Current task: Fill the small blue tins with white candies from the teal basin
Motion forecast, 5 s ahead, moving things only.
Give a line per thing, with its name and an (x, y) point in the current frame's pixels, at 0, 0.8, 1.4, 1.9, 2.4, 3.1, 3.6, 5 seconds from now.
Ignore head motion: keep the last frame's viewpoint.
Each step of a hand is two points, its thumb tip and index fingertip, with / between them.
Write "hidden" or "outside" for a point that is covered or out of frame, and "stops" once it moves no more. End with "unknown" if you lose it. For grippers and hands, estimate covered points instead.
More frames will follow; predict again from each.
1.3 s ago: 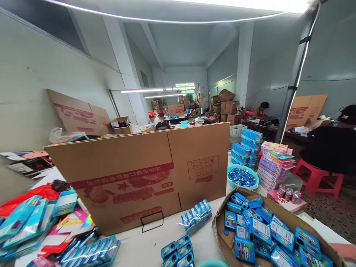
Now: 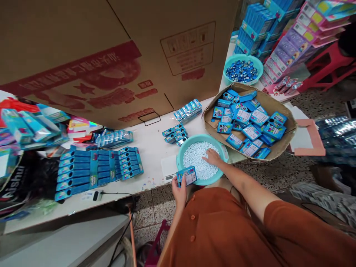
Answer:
small blue tin: (186, 176) (185, 176) (186, 175) (174, 184) (185, 190) (181, 180) (189, 172) (196, 170)
handful of white candies: hidden hidden hidden (205, 162) (210, 162) (210, 159) (208, 154) (201, 159)
left hand: (183, 177)/(180, 177) (182, 177)/(178, 176) (180, 174)/(177, 172) (159, 183)/(167, 174) (165, 184)/(182, 171) (165, 174)/(183, 167) (192, 173)/(186, 167) (199, 169)/(193, 164)
right hand: (203, 157)/(207, 153) (201, 164)/(206, 165) (198, 161)/(199, 162) (203, 155)/(203, 159) (208, 156)/(206, 159) (209, 152)/(207, 154) (208, 146)/(206, 148) (199, 149)/(200, 156)

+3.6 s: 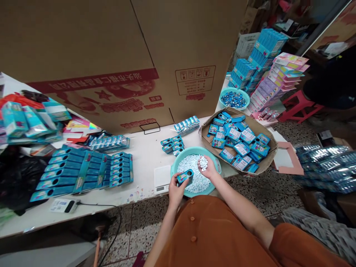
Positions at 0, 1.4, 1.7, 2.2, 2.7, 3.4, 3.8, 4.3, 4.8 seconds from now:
small blue tin: (185, 178) (191, 177) (191, 176) (191, 175) stops
handful of white candies: (203, 163) (197, 166) (196, 165) (197, 165) (195, 166) (196, 167) (196, 165) hidden hidden
left hand: (188, 179)/(182, 173) (194, 176)/(188, 171) (194, 175)/(189, 171) (195, 176)/(190, 170) (194, 175)/(188, 170) (194, 174)/(188, 170) (195, 173)/(189, 168) (195, 174)/(189, 168) (190, 175)/(184, 171)
right hand: (203, 156)/(201, 157) (196, 156)/(196, 162) (196, 154)/(193, 160) (196, 154)/(194, 161) (195, 155)/(193, 162) (195, 153)/(193, 162) (195, 154)/(193, 162) (197, 153)/(192, 161) (198, 150)/(193, 158)

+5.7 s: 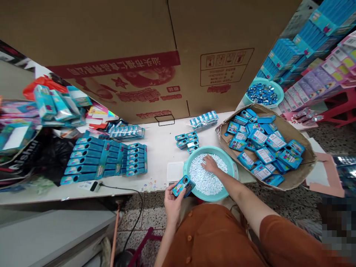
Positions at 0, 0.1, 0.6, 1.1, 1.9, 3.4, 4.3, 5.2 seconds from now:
small blue tin: (183, 186) (182, 184) (190, 183) (192, 187) (209, 185) (211, 187) stops
handful of white candies: hidden hidden hidden hidden (218, 167) (219, 175) (217, 175) hidden
left hand: (184, 189)/(176, 185) (183, 187)/(176, 183) (189, 185)/(181, 181) (193, 189)/(185, 183) (209, 185)/(204, 177) stops
right hand: (202, 164)/(203, 162) (201, 168)/(202, 165) (201, 181)/(203, 177) unknown

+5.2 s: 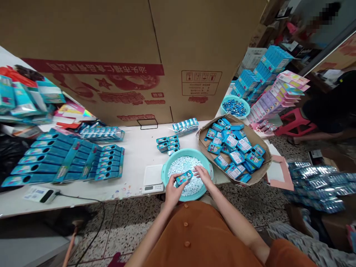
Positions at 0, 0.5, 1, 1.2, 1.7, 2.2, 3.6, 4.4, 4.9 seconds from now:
small blue tin: (184, 178) (193, 178) (179, 172) (161, 160) (160, 150) stops
small blue tin: hidden hidden hidden hidden hidden hidden hidden (208, 171) (170, 176)
left hand: (187, 180)/(182, 175) (193, 182)/(188, 175) (179, 175)/(178, 167) (162, 163)/(160, 157) (160, 154)/(163, 149) (160, 152)/(162, 146) (190, 144)/(188, 137) (210, 178)/(206, 161) (175, 172)/(168, 172)
right hand: (197, 166)/(194, 168) (198, 163)/(191, 168) (198, 166)/(194, 168) (201, 168)/(198, 172) (197, 170)/(195, 174) (192, 174)/(191, 178) unknown

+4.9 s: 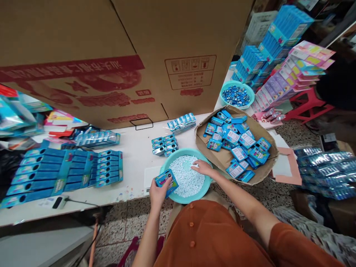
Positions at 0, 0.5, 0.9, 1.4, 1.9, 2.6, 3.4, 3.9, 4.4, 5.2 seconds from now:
small blue tin: (166, 182) (167, 197) (170, 195) (170, 194) (169, 189) (181, 180) stops
handful of white candies: hidden hidden hidden hidden hidden (191, 168) (188, 172) (185, 174) (185, 174) (182, 176)
left hand: (171, 179)/(165, 178) (168, 192)/(163, 189) (171, 191)/(167, 187) (173, 190)/(169, 187) (173, 189)/(166, 184) (184, 183)/(178, 176) stops
right hand: (192, 167)/(193, 165) (174, 167)/(174, 165) (177, 177)/(179, 180) (177, 184)/(181, 186) unknown

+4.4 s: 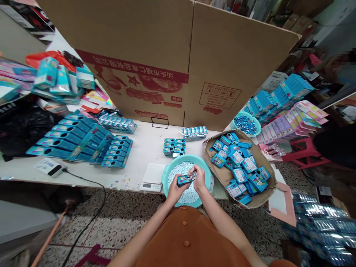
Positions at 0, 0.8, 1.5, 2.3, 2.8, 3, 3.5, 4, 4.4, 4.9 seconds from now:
small blue tin: (185, 179) (185, 180) (186, 180) (169, 179) (168, 184) (170, 182) (174, 182) (181, 183) (185, 184) (184, 183)
handful of white candies: hidden hidden hidden hidden hidden hidden (192, 186) (198, 172) (194, 173) (192, 174)
left hand: (189, 184)/(184, 177) (189, 183)/(184, 176) (191, 185)/(187, 177) (174, 180)/(167, 177) (173, 185)/(165, 182) (175, 183)/(168, 180) (180, 185)/(173, 180) (185, 185)/(181, 179) (188, 187)/(186, 180) (187, 186)/(184, 179)
right hand: (195, 165)/(192, 172) (196, 163)/(189, 171) (199, 166)/(193, 172) (192, 176)/(193, 180) (186, 188)/(190, 185) (185, 190)/(187, 188) (189, 178)/(187, 184) (199, 164)/(198, 168) (198, 162)/(195, 168) (196, 164)/(192, 170)

